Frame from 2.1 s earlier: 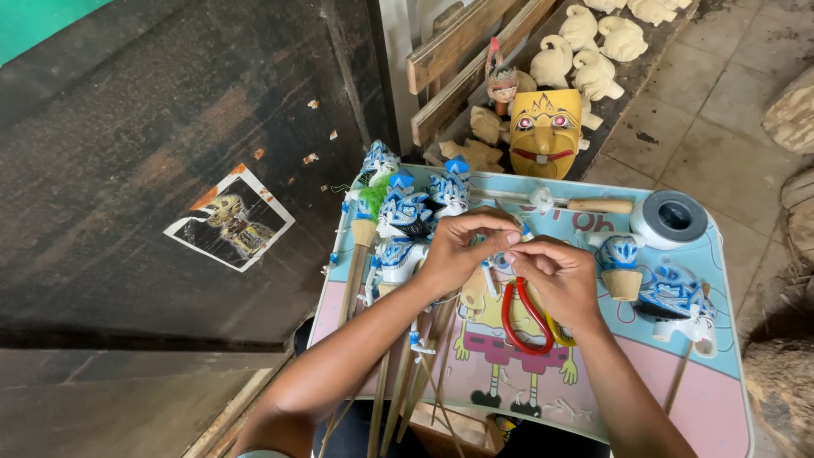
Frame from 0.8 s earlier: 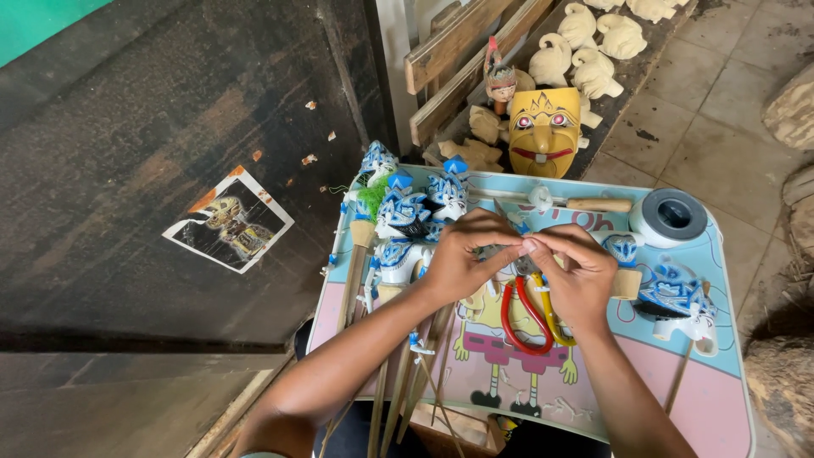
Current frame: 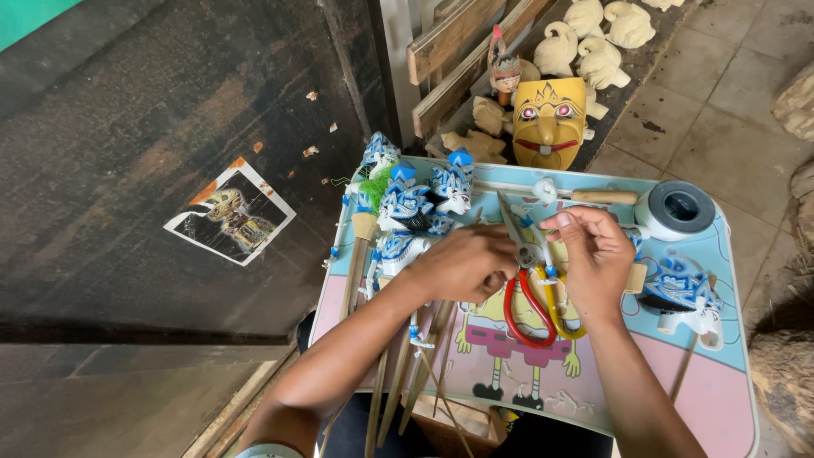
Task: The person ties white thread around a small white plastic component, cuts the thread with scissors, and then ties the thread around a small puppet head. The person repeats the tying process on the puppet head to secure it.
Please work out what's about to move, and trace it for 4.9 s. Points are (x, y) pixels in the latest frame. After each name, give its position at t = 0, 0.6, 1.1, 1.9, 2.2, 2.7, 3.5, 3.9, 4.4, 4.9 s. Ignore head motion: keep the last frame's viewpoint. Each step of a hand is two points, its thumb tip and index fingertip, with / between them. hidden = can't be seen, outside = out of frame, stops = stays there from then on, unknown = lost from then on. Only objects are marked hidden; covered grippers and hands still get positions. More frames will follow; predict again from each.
white and blue puppet upper arm: hidden hidden (514, 234) (491, 219) (490, 224) (486, 220) (488, 227) (492, 222) (517, 237) (518, 246)
length of white thread: (538, 229) (536, 229) (528, 230) (523, 233) (522, 233) (521, 233) (519, 241) (523, 235) (529, 234) (529, 236)
left hand: (494, 275)/(495, 283) (499, 282)/(511, 288) (511, 235)/(523, 215) (516, 243)/(521, 220) (520, 238)/(522, 223) (517, 236)/(519, 226) (520, 241)/(525, 233) (523, 234)/(525, 224) (521, 236)/(533, 230) (524, 245)/(535, 238)
right hand: (564, 216)/(560, 216) (560, 217)/(558, 216) (535, 228)/(536, 220) (528, 232)/(527, 227) (522, 239)/(522, 236) (526, 238)/(523, 234) (523, 245)/(513, 245) (523, 237)/(519, 234) (534, 235)/(533, 231) (540, 231)/(538, 233)

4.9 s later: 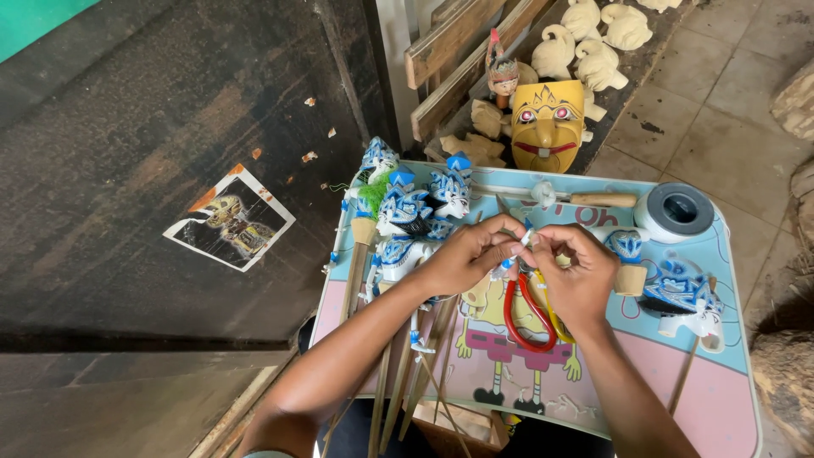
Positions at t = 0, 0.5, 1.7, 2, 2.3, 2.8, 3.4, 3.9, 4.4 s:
white and blue puppet upper arm: (516, 251) (515, 250) (521, 241) (523, 235) (524, 234) (526, 235) (505, 250) (502, 254) (515, 262)
length of white thread: (528, 240) (528, 240) (524, 241) (519, 244) (513, 248) (513, 249) (518, 237) (488, 218) (521, 238)
left hand: (522, 249)/(533, 242) (523, 248)/(533, 240) (522, 244)/(533, 238) (522, 243)/(530, 234) (518, 240)/(528, 230) (520, 244)/(531, 233) (514, 233)/(526, 225) (461, 191)/(468, 193) (515, 241)/(517, 240)
right hand: (539, 235)/(537, 237) (538, 237)/(535, 239) (538, 237)/(535, 238) (537, 237)/(535, 236) (535, 236)/(534, 234) (528, 238)/(538, 224) (524, 244)/(524, 236) (522, 245)/(519, 233) (529, 242)/(525, 235)

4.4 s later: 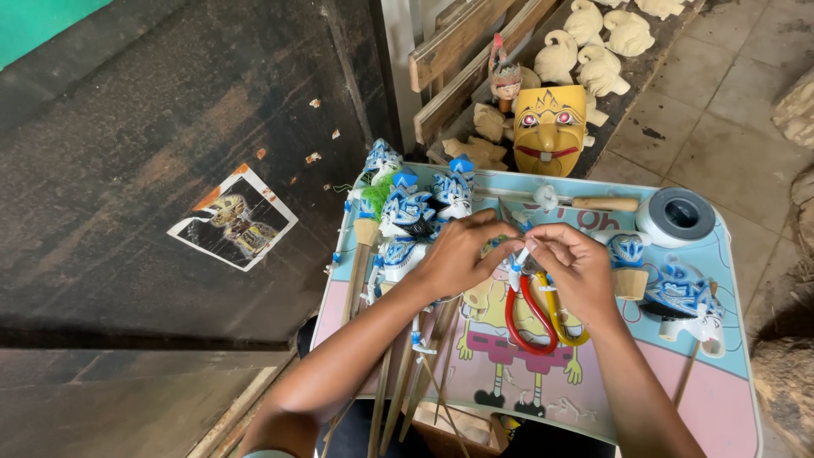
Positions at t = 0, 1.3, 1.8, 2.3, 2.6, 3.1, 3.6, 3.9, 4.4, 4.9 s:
white and blue puppet forearm with hand: (542, 277) (523, 259) (525, 258) (524, 260) (523, 263) (511, 237) (516, 244) hidden hidden hidden
white and blue puppet upper arm: (518, 265) (546, 278) (547, 277) (547, 276) (545, 280) (546, 287) (533, 244) (546, 240) (547, 232) (556, 231)
length of white thread: (524, 240) (525, 229) (515, 221) (511, 231) (521, 238) (515, 227) (510, 232) (510, 235) (511, 235) (516, 231)
left hand: (518, 243)/(520, 242) (501, 225)/(539, 212) (504, 230)/(493, 229) (491, 222)/(499, 203) (521, 241)/(524, 232) (503, 221)/(508, 224) stops
right hand: (531, 245)/(528, 237) (529, 242)/(528, 233) (535, 239)/(533, 231) (530, 240)/(528, 231) (530, 242)/(528, 233) (518, 250)/(520, 236) (514, 250)/(519, 233) (523, 252)/(541, 225) (514, 249)/(527, 225) (519, 242)/(528, 219)

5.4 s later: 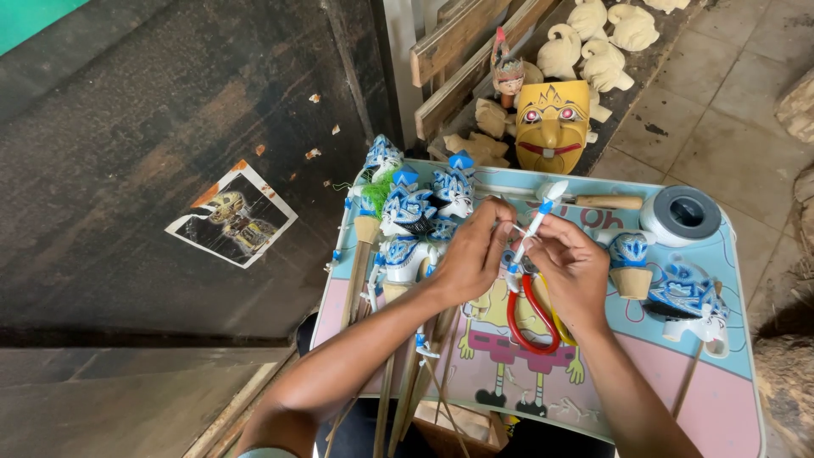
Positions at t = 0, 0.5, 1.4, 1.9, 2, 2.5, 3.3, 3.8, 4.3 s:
white and blue puppet upper arm: (544, 209) (532, 202) (526, 229) (518, 201) (517, 200) (530, 207) (529, 203) (521, 231) (527, 219)
left hand: (507, 224)/(512, 229) (516, 228)/(518, 237) (506, 219)/(513, 227) (505, 219)/(512, 226) (502, 217)/(511, 226) (501, 217)/(509, 226) (502, 220)/(505, 228) (511, 223)/(516, 228) (529, 236)/(531, 215)
right hand: (527, 243)/(539, 219) (530, 248)/(528, 226) (518, 243)/(524, 232) (519, 246)/(515, 225) (516, 245)/(514, 222) (521, 244)/(520, 230) (525, 233)/(517, 245) (516, 244)/(528, 234) (523, 246)/(522, 237)

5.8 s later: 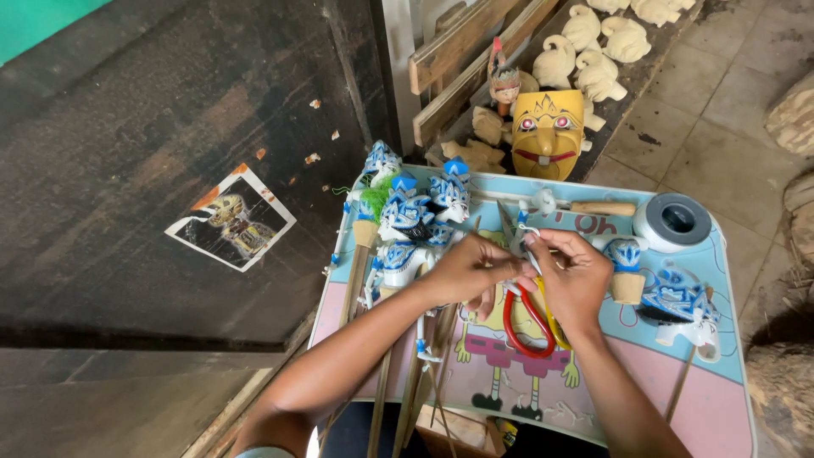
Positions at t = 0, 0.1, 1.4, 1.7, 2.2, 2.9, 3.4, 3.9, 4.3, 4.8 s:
white and blue puppet forearm with hand: (533, 261) (531, 258) (517, 244) (516, 242) (521, 260) (528, 273) (519, 274) (516, 274) (517, 273) (506, 249)
white and blue puppet upper arm: (523, 218) (527, 211) (510, 224) (507, 225) (510, 218) (529, 257) (542, 284) (549, 281) (549, 282) (546, 273)
length of white thread: (527, 246) (525, 241) (502, 257) (503, 257) (516, 240) (523, 244) (523, 244) (526, 250) (524, 244) (532, 222)
left hand: (522, 267)/(530, 279) (516, 259)/(528, 269) (502, 240)/(512, 235) (504, 242)/(508, 244) (504, 249)/(509, 250) (511, 257)/(514, 256) (508, 254)/(515, 256) (509, 253)/(513, 249) (508, 255)/(508, 254) (494, 234)/(499, 234)
right hand: (528, 236)/(536, 228) (527, 236)/(535, 229) (520, 252)/(512, 271) (511, 260)/(508, 267) (527, 242)/(526, 241) (524, 241)/(526, 237) (532, 247)/(527, 235) (544, 245)/(542, 231) (537, 239)/(536, 230) (631, 214)/(632, 213)

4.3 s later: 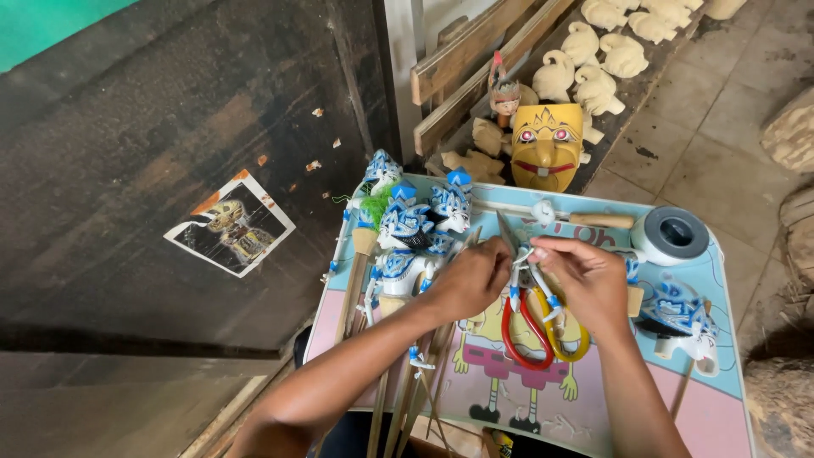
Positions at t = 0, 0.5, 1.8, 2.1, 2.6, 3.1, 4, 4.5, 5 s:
white and blue puppet forearm with hand: (515, 285) (505, 260) (502, 250) (497, 245) (493, 237) (504, 255) (510, 261) (504, 242) (503, 242)
white and blue puppet upper arm: (547, 294) (544, 285) (508, 221) (502, 217) (494, 208) (514, 223) (528, 226) (509, 227) (507, 225)
length of white thread: (523, 256) (531, 234) (504, 234) (499, 231) (488, 224) (501, 235) (512, 248) (506, 245) (504, 246)
left hand: (507, 267)/(506, 265) (493, 246)/(498, 245) (493, 234)/(496, 235) (484, 230)/(490, 232) (471, 224)/(476, 223) (486, 230)/(494, 233) (502, 244)/(506, 246) (491, 236)/(496, 237) (491, 233)/(497, 235)
right hand: (535, 251)/(534, 242) (629, 228)/(630, 226) (509, 262)/(510, 244) (519, 253)/(518, 249) (515, 281)/(519, 281) (523, 258)/(516, 233) (520, 257)/(518, 244) (527, 263)/(512, 257) (530, 267)/(509, 259)

